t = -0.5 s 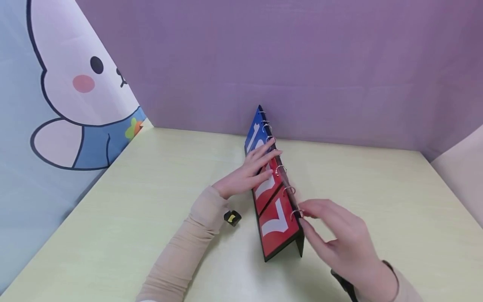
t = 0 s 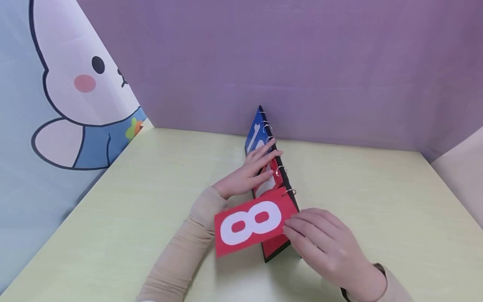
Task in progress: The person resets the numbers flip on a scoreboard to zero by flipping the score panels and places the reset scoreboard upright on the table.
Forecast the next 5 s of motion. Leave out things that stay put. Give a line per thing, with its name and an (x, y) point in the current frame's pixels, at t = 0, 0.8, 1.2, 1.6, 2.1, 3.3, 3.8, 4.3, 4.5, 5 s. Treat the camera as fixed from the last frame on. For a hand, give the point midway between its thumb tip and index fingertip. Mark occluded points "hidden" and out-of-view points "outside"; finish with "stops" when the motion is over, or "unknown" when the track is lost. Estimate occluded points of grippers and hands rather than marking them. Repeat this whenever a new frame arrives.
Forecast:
red 7/8 score card: (254, 221) (276, 225) stops
red 8/9 score card: hidden hidden hidden hidden hidden (314, 218) (314, 215) (320, 215) (326, 212) (330, 209)
right hand: (284, 234) (287, 238) (305, 194) (297, 210) (292, 216) (319, 211) (322, 209) (330, 207) (341, 201) (348, 196)

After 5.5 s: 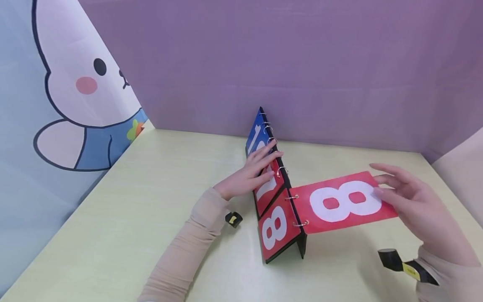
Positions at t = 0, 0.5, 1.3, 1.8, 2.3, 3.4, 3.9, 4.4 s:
red 8/9 score card: (343, 202) (343, 190) (254, 205) (257, 228) (274, 228) (278, 227) stops
red 9/0 score card: hidden hidden hidden hidden hidden hidden (308, 236) (314, 225)
right hand: (372, 179) (372, 181) (282, 234) (279, 243) (282, 242) (293, 207) (295, 216) (309, 219)

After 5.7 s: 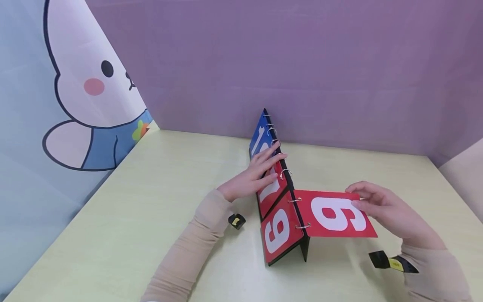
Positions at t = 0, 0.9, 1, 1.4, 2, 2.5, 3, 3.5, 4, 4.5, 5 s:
red 9/0 score card: (335, 214) (345, 195) (340, 192) (286, 201) (257, 228) (276, 232) (285, 236) stops
left hand: (281, 165) (282, 166) (282, 166) (281, 167) (281, 167) (282, 166) (282, 169) (296, 230) (296, 238) stops
right hand: (348, 200) (360, 192) (346, 195) (294, 230) (286, 244) (284, 249) (312, 182) (293, 184) (292, 185) (304, 179) (297, 184)

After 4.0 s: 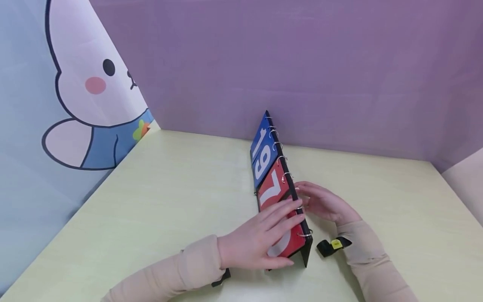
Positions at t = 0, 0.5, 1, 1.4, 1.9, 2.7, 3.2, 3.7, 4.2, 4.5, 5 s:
red 7/8 score card: hidden hidden hidden (305, 182) (306, 184) (316, 180) (327, 163) (322, 145) (284, 139) (251, 179) (271, 189)
right hand: (294, 187) (305, 182) (298, 187) (315, 179) (316, 176) (329, 169) (356, 148) (324, 147) (286, 172) (282, 180) (286, 173)

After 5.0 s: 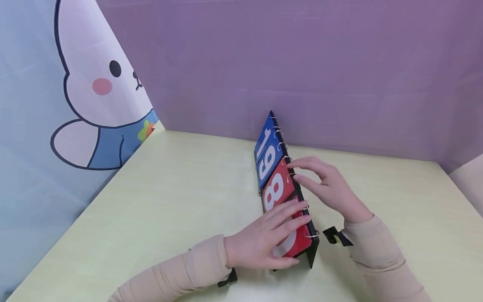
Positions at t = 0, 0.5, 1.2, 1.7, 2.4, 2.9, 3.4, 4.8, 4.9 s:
red 8/9 score card: hidden hidden hidden (303, 188) (309, 190) (309, 190) (307, 187) (334, 157) (334, 153)
right hand: (292, 173) (306, 182) (300, 188) (310, 185) (314, 183) (314, 183) (317, 182) (345, 149) (335, 154)

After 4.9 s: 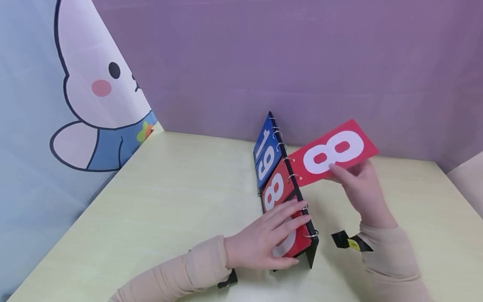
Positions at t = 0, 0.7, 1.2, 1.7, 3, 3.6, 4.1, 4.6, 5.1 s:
red 8/9 score card: (332, 153) (290, 141) (258, 161) (259, 186) (275, 190) stops
right hand: (333, 154) (291, 174) (285, 177) (284, 182) (301, 194) (298, 193) (299, 191) (302, 189) (315, 184)

